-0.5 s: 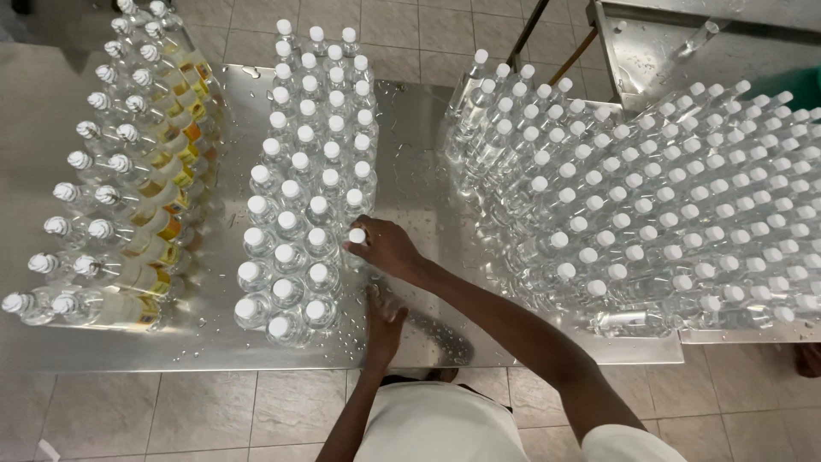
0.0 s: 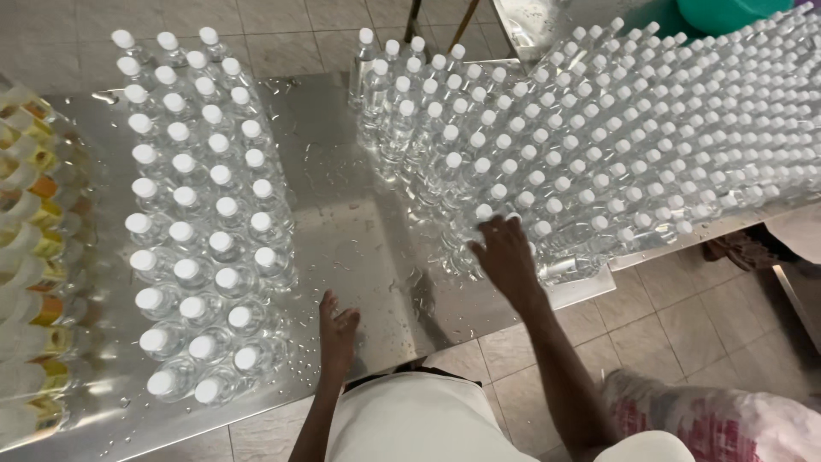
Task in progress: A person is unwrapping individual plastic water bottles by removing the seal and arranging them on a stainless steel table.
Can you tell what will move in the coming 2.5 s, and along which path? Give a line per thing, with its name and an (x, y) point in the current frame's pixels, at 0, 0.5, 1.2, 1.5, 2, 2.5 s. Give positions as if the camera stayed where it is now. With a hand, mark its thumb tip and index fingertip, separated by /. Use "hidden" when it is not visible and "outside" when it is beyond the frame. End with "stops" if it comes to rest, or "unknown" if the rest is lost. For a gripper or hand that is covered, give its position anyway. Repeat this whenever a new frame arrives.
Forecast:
clear water bottle with white cap: (472, 254) (457, 275) (442, 309) (451, 309) (450, 319) (452, 301)
left hand: (359, 310)/(327, 290) (451, 307)/(423, 263) (448, 332)/(438, 288) (453, 331)/(448, 289) (441, 351)/(453, 302) (456, 330)/(461, 290)
right hand: (463, 245)/(469, 230) (480, 265)/(479, 249) (462, 306)/(455, 286) (475, 309)/(469, 292) (490, 330)/(474, 331) (461, 313)/(462, 296)

